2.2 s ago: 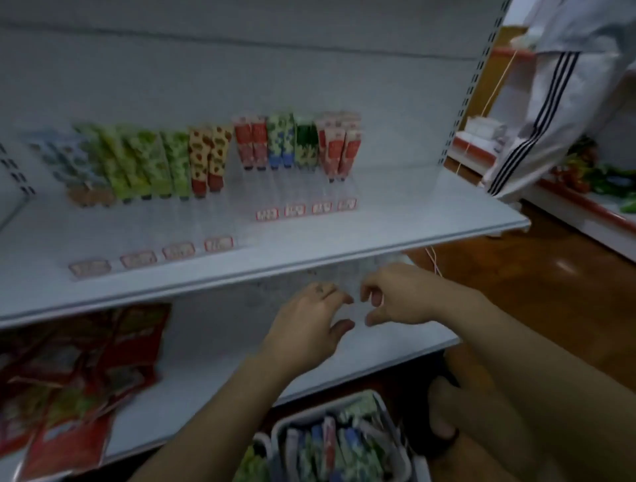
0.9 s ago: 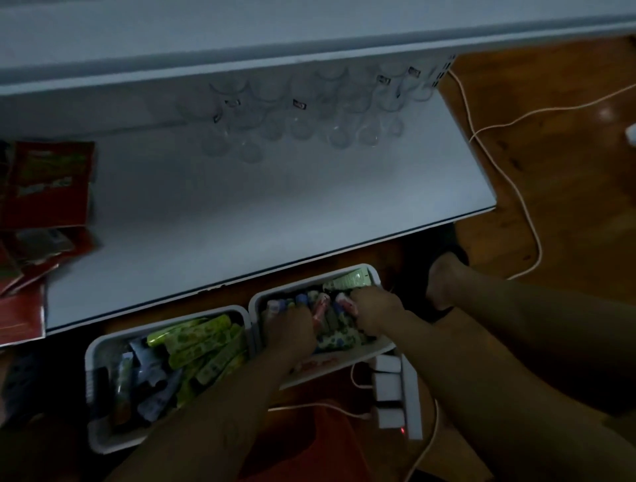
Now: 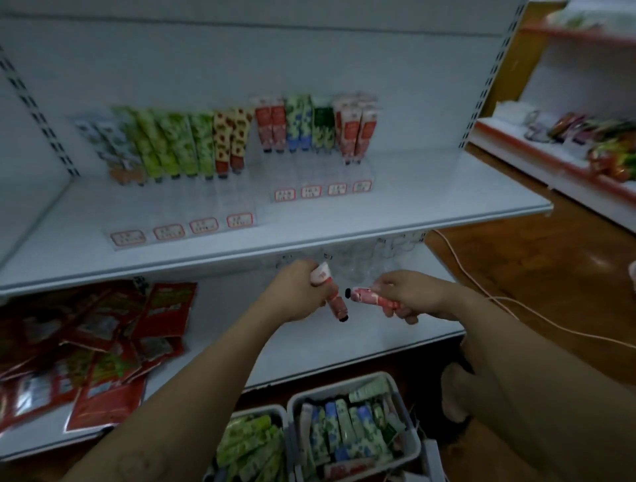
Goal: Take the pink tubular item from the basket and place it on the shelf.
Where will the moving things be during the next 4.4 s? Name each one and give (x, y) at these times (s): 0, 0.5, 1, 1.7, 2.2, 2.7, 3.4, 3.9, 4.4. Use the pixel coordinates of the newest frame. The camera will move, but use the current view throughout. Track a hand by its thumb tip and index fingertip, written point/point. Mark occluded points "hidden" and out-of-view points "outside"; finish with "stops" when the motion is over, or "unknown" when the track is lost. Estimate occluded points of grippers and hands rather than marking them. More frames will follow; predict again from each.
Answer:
pink hand cream tube: (331, 293) (358, 168) (357, 125) (354, 139) (352, 143) (352, 148) (347, 151) (352, 149) (352, 149)
pink hand cream tube: (374, 298) (401, 180) (393, 142) (370, 141) (367, 144) (365, 146) (362, 148) (369, 147) (369, 147)
left hand: (335, 283)/(325, 289) (371, 157)/(350, 164) (367, 116)/(359, 117) (362, 133)/(359, 119) (352, 122)/(351, 124) (346, 130)/(354, 134) (355, 136)/(354, 134) (361, 240)/(354, 231) (326, 417)/(318, 400)
right hand: (370, 292)/(374, 298) (401, 188)/(404, 179) (392, 145)/(398, 140) (384, 130)/(375, 115) (383, 127)/(370, 119) (382, 128)/(370, 121) (367, 144)/(364, 117) (371, 233)/(372, 207) (371, 423)/(370, 406)

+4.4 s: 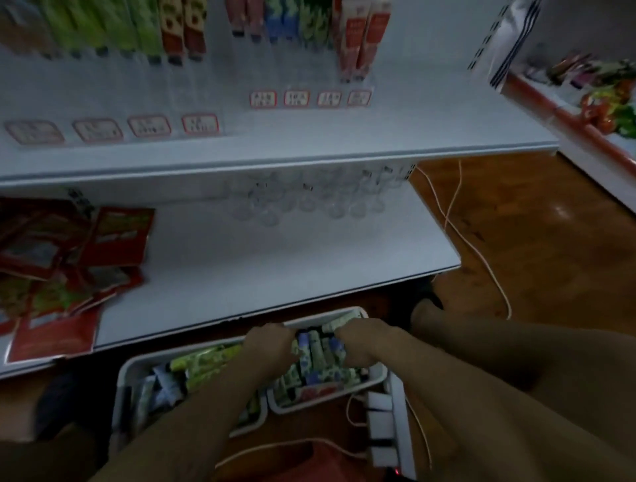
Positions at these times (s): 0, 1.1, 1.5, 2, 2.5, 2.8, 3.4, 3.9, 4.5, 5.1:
pink hand cream tube: (318, 392) (317, 389) (246, 348) (236, 341) (231, 358) (231, 341) (252, 254) (380, 47) (382, 23) (368, 23)
pink hand cream tube: (275, 351) (275, 351) (275, 351) (275, 351) (268, 356) (271, 345) (314, 243) (415, 56) (399, 27) (407, 38)
left hand: (300, 353)/(292, 337) (313, 396)/(308, 388) (252, 354)/(243, 351) (244, 343)/(237, 342) (241, 359)/(229, 358) (240, 342)/(234, 339) (267, 249)/(261, 243) (387, 57)/(382, 32) (381, 29)/(375, 9) (360, 32)/(353, 26)
right hand: (345, 358)/(344, 343) (325, 350)/(317, 342) (277, 350)/(282, 352) (276, 348)/(281, 347) (271, 359)/(270, 352) (263, 344)/(267, 343) (308, 238)/(318, 231) (399, 49)/(411, 34) (392, 20)/(397, 8) (418, 35)/(409, 29)

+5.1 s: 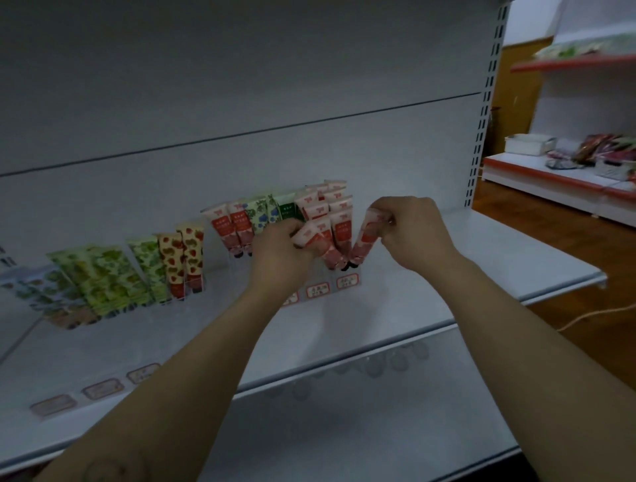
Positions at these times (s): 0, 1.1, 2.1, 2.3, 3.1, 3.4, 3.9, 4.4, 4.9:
pink hand cream tube: (320, 244) (338, 242) (332, 251) (329, 252) stops
pink hand cream tube: (367, 237) (355, 241) (350, 246) (348, 246) (346, 245) (340, 250) (346, 249) stops
left hand: (324, 241)/(316, 239) (341, 233)/(339, 222) (336, 248)/(336, 239) (332, 251)/(333, 241) (312, 243)/(320, 230) (311, 246)/(321, 236) (321, 239)/(324, 235) (313, 241)/(321, 232) (324, 239)/(324, 238)
right hand: (380, 226)/(371, 223) (361, 229)/(346, 227) (358, 237)/(344, 231) (358, 234)/(339, 223) (354, 238)/(340, 228) (348, 247)/(329, 231) (353, 242)/(334, 227) (353, 244)/(337, 234) (354, 249)/(340, 230)

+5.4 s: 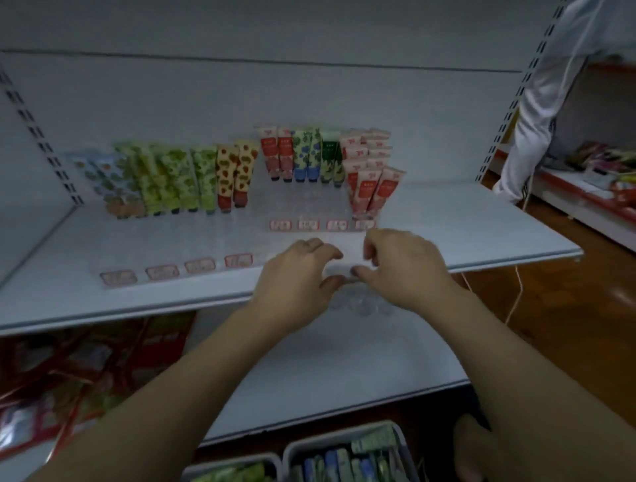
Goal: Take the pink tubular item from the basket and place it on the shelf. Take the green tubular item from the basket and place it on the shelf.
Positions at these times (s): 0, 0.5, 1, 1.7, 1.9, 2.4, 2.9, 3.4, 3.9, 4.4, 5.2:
green and blue patterned tube: hidden hidden outside outside (315, 433) (311, 318) (285, 171) (300, 155) (299, 163) (300, 164) (311, 181)
green and blue patterned tube: hidden hidden outside outside (355, 454) (334, 317) (333, 173) (315, 157) (315, 165) (315, 168) (327, 180)
left hand: (347, 273)/(342, 251) outside/(266, 467) outside outside (311, 428)/(314, 431) (314, 293)/(307, 302) (291, 150)/(282, 146) (311, 134)/(305, 122) (309, 139)/(300, 122) (301, 144)/(294, 132) (314, 158)/(302, 153)
right hand: (350, 265)/(365, 251) outside/(355, 456) outside outside (360, 458)/(365, 453) (328, 299)/(329, 301) (328, 139)/(336, 149) (329, 136)/(326, 129) (327, 135)/(322, 133) (321, 142)/(323, 140) (339, 154)/(343, 153)

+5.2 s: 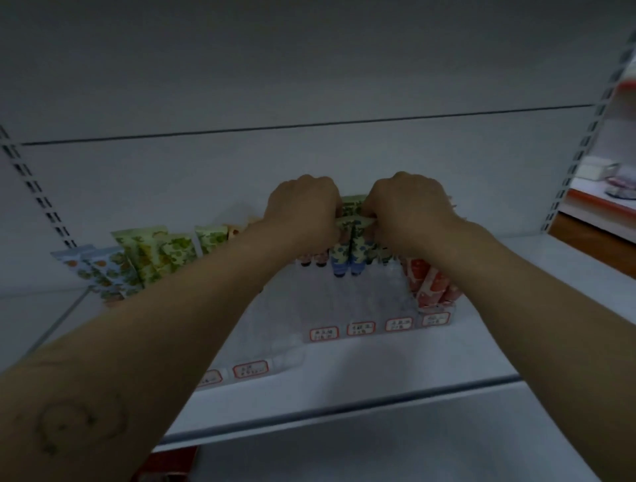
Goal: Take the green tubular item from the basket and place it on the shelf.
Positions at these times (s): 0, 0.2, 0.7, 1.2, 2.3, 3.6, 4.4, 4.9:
green and blue patterned tube: (360, 244) (362, 246) (352, 264) stops
left hand: (343, 228)/(329, 223) (333, 237)/(329, 227) outside/(378, 444) outside outside outside outside outside
right hand: (374, 223)/(379, 222) (379, 221)/(376, 218) outside/(403, 445) outside outside outside outside outside

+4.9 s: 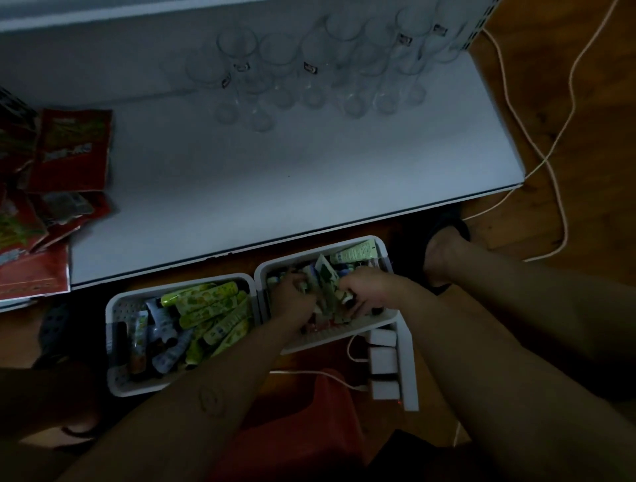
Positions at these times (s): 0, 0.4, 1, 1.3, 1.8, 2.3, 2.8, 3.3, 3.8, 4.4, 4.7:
green tube with dark green label: (306, 290) (286, 288) outside hidden hidden hidden outside outside outside hidden hidden
green tube with dark green label: (332, 279) (329, 267) (243, 54) hidden hidden outside hidden outside outside outside outside
left hand: (316, 287)/(306, 274) (295, 279)/(280, 268) outside unknown
right hand: (338, 289)/(338, 291) (327, 268)/(335, 282) (228, 55)/(239, 74) unknown

